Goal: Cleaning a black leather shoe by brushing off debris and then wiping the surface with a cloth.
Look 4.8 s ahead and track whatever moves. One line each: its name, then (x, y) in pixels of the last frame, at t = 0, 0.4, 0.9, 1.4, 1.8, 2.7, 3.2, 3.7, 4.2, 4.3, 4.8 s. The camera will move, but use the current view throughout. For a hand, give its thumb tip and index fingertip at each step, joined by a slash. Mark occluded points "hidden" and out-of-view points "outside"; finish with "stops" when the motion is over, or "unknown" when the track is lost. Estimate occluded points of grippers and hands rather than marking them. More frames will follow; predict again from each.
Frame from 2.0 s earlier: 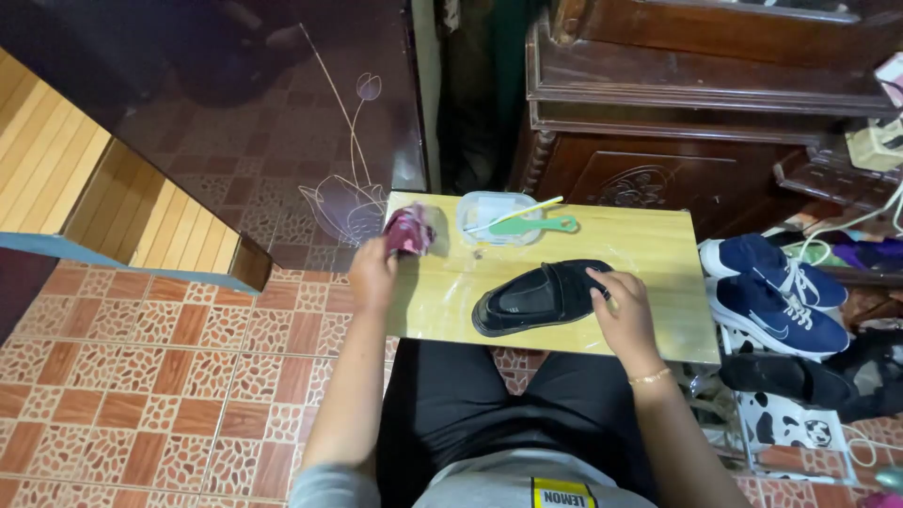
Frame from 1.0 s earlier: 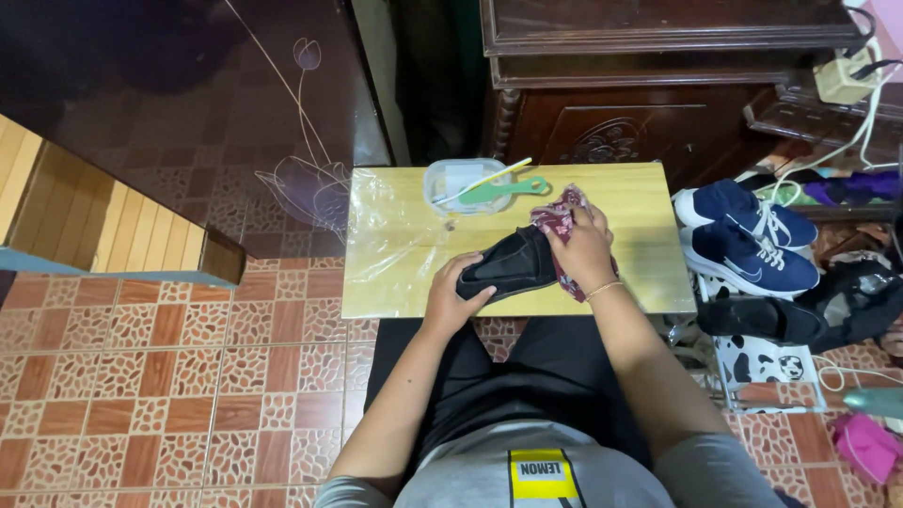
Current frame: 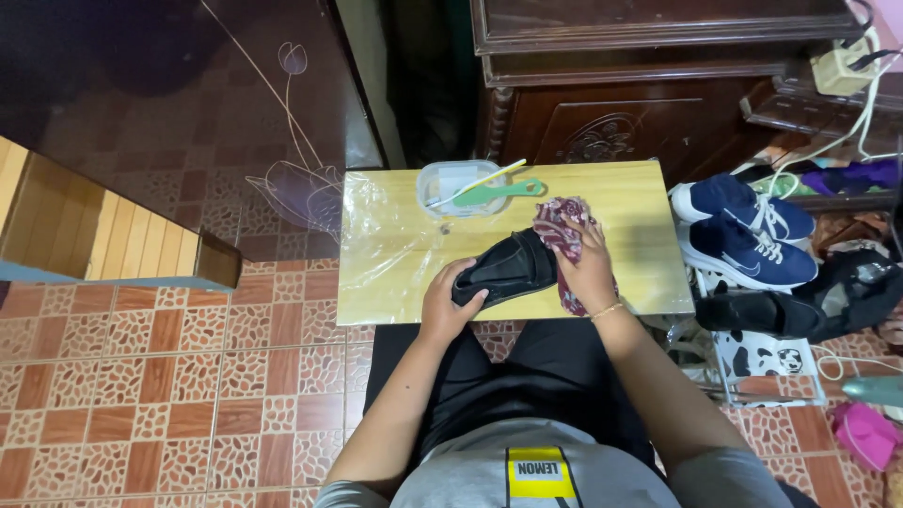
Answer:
black leather shoe: (519, 264) (521, 258) (519, 260) (522, 258) (521, 261) (521, 266) (504, 272) (519, 264) (506, 266) (510, 263) (497, 275)
maroon floral cloth: (567, 240) (589, 285) (576, 233) (620, 254) (570, 245) (577, 261) (556, 259) (584, 247) (559, 267) (560, 272) (548, 264)
left hand: (486, 292)/(475, 263) (488, 289)/(476, 259) (496, 299)/(471, 256) (498, 301)/(473, 256) (497, 303)/(471, 257) stops
right hand: (552, 246)/(559, 226) (582, 280)/(583, 272) (560, 237)/(566, 221) (650, 224)/(652, 223) (560, 231)/(574, 217) (570, 271)/(578, 248) (527, 273)/(524, 251) (569, 205)/(581, 195) (542, 289)/(534, 270) (548, 278)/(546, 267) (525, 271)/(515, 237)

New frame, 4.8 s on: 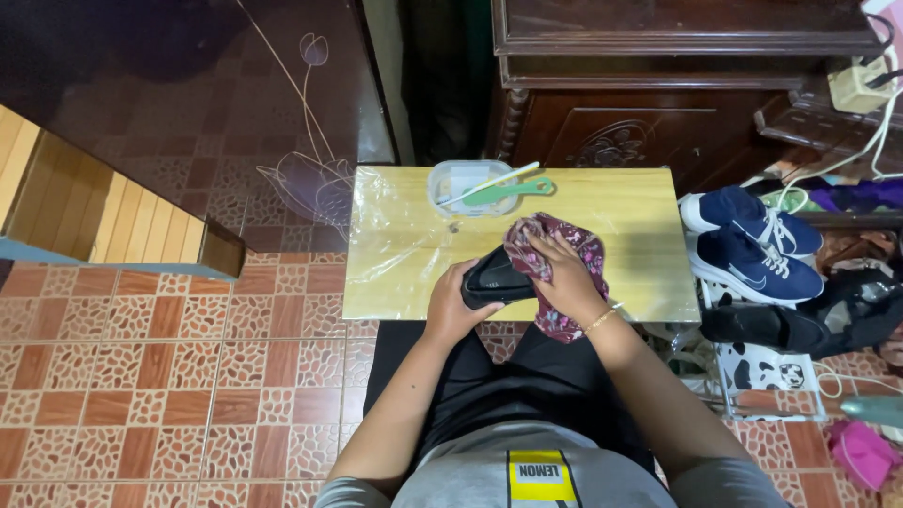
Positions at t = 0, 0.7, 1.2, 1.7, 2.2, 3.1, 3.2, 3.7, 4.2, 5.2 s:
black leather shoe: (505, 275) (499, 277) (526, 265) (502, 269) (517, 268) (516, 268) (523, 265) stops
maroon floral cloth: (556, 267) (562, 260) (605, 256) (561, 276) (575, 268) (577, 274) (575, 280) (578, 262) (577, 255) (576, 253)
left hand: (501, 309)/(476, 262) (502, 308)/(478, 261) (501, 309)/(477, 261) (502, 305)/(478, 259) (505, 307)/(480, 260) (503, 308)/(481, 260) (503, 307)/(480, 259) (504, 297)/(480, 252) (502, 296)/(489, 244) (498, 295)/(483, 254)
right hand: (533, 273)/(525, 239) (531, 262)/(520, 232) (584, 228)/(598, 222) (526, 290)/(520, 261) (546, 258)/(562, 232) (543, 270)/(550, 243) (565, 253)/(565, 256) (550, 226)/(560, 214) (548, 232)/(554, 214) (556, 221)/(551, 238)

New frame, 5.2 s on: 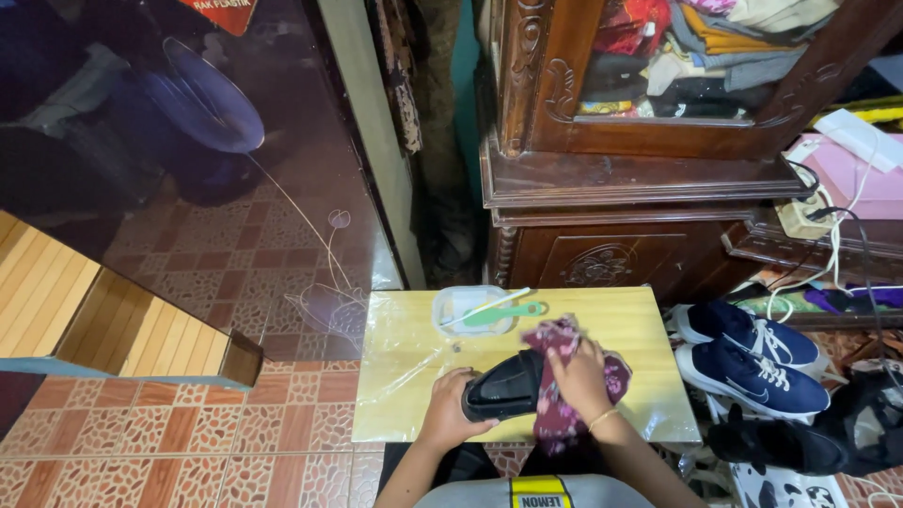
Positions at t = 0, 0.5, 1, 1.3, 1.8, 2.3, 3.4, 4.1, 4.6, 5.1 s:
black leather shoe: (516, 385) (511, 389) (506, 391) (523, 384) (522, 381) (519, 384) (520, 385) (506, 407) (532, 396) (544, 387)
maroon floral cloth: (571, 377) (563, 383) (564, 385) (578, 382) (578, 383) (570, 387) (560, 401) (555, 394) (576, 376) (551, 407)
left hand: (499, 421)/(484, 378) (500, 422)/(484, 379) (501, 422)/(485, 378) (500, 422)/(482, 378) (500, 421)/(483, 377) (500, 421)/(483, 377) (498, 431)/(478, 383) (492, 414)/(497, 390) stops
right hand: (549, 347)/(547, 361) (532, 369)/(531, 348) (527, 396)/(528, 365) (551, 354)/(558, 346) (562, 343)/(563, 343) (555, 370)/(555, 358) (555, 399)/(552, 384) (525, 408)/(528, 394) (588, 347)/(601, 340) (509, 409)/(519, 395)

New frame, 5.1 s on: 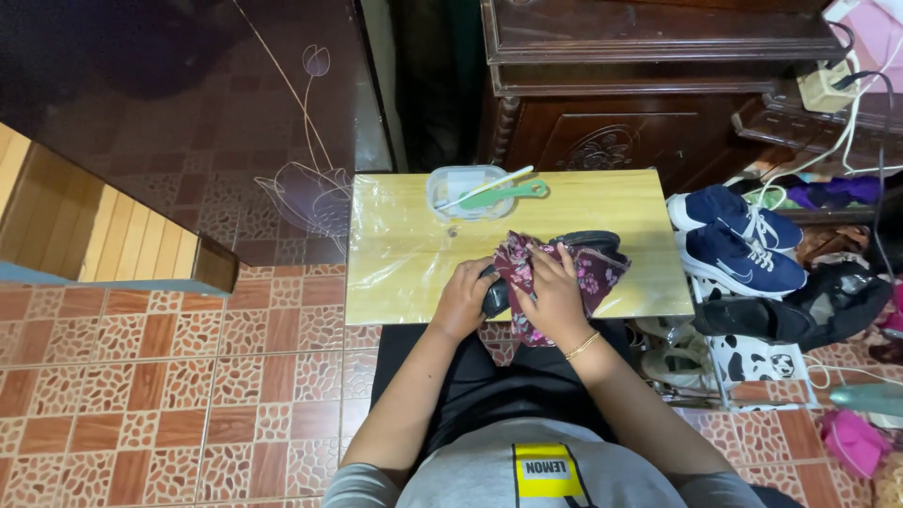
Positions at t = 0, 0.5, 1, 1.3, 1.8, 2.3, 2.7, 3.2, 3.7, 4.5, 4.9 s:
black leather shoe: (543, 264) (531, 267) (537, 258) (539, 262) (552, 266) (557, 258) (570, 258) (537, 276) (549, 264) (564, 249) (539, 287)
maroon floral cloth: (553, 279) (584, 244) (588, 258) (587, 272) (715, 267) (539, 267) (511, 281) (599, 237) (483, 313) (521, 299) (591, 265)
left hand: (489, 293)/(498, 273) (491, 293)/(495, 270) (497, 299)/(491, 268) (503, 301)/(494, 268) (494, 303)/(500, 270) (505, 299)/(492, 264) (503, 303)/(485, 262) (499, 310)/(476, 264) (507, 297)/(489, 262) (543, 320)/(516, 274) (544, 327)/(515, 275)
right hand: (510, 283)/(520, 270) (601, 215)/(597, 220) (598, 243)/(590, 240) (622, 263)/(612, 255) (747, 274)/(740, 265) (499, 297)/(518, 262) (493, 310)/(494, 300) (621, 244)/(615, 238) (484, 343)/(475, 331) (512, 323)/(506, 307) (608, 254)/(607, 239)

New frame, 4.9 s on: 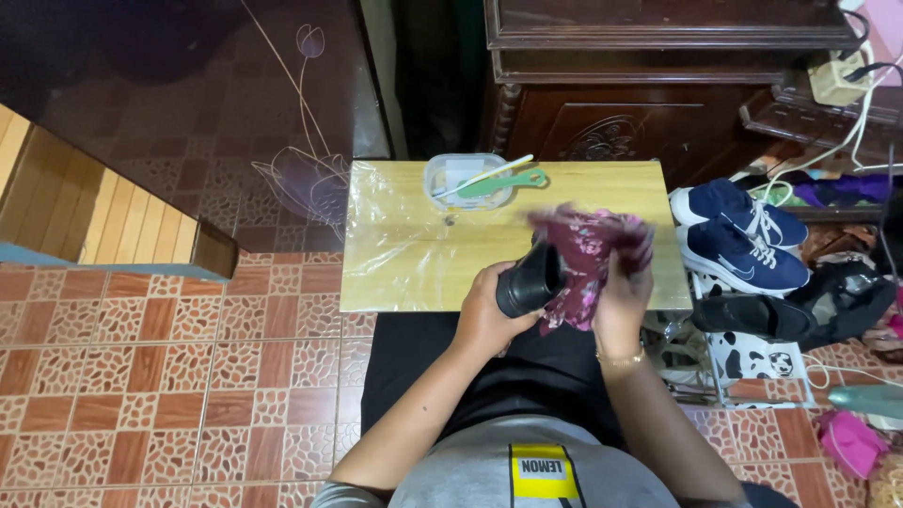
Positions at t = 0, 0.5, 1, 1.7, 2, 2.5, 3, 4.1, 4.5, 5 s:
black leather shoe: (535, 277) (524, 288) (560, 249) (530, 270) (523, 274) (512, 264) stops
maroon floral cloth: (590, 257) (538, 266) (510, 305) (582, 235) (544, 256) (544, 289) (530, 299) (527, 316) (555, 308) (511, 318)
left hand: (540, 318)/(512, 265) (540, 319)/(505, 275) (528, 320)/(508, 295) (495, 297)/(474, 259) (478, 287)/(448, 240) (572, 372)/(585, 310) (520, 313)/(517, 291) (479, 270)/(525, 254) (493, 306)/(559, 302) (480, 283)/(536, 278)
right hand: (607, 245)/(607, 230) (564, 266)/(569, 265) (492, 329)/(487, 305) (589, 238)/(608, 229) (566, 281)/(570, 249) (528, 321)/(556, 283) (544, 304)/(544, 260) (506, 340)/(508, 298) (559, 283)/(561, 276) (491, 344)/(493, 303)

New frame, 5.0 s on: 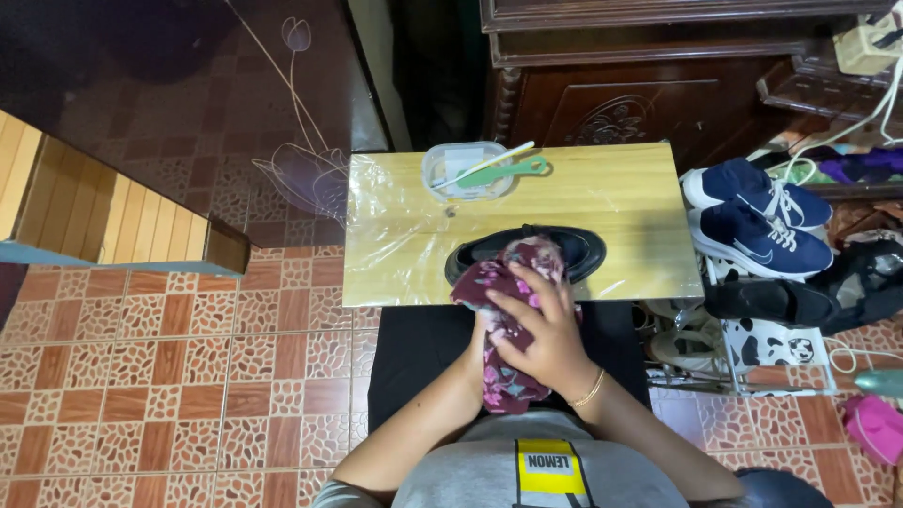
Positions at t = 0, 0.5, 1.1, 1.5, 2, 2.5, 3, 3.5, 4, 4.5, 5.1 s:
black leather shoe: (526, 250) (526, 250) (504, 259) (511, 261) (518, 259) (523, 262) (528, 263) (558, 244) (556, 247) (551, 247) (565, 242)
maroon floral cloth: (509, 310) (568, 251) (550, 254) (557, 255) (559, 247) (579, 262) (586, 247) (531, 258) (530, 268) (501, 306) (510, 285)
left hand: (478, 274)/(536, 269) (518, 305)/(519, 265) (479, 261)/(473, 240) (497, 286)/(470, 239) (498, 292)/(473, 243) (500, 294)/(475, 246) (495, 295)/(481, 254) (500, 279)/(514, 269) (499, 279)/(483, 232) (502, 282)/(495, 236) (528, 295)/(503, 261)
right hand: (489, 337)/(489, 295) (562, 246)/(565, 217) (526, 233)/(535, 219) (544, 226)/(545, 219) (548, 207)/(557, 204) (555, 239)/(565, 218) (602, 197)/(602, 198) (496, 263)/(502, 234) (496, 274)/(499, 251) (481, 326)/(483, 313) (503, 293)/(498, 259)

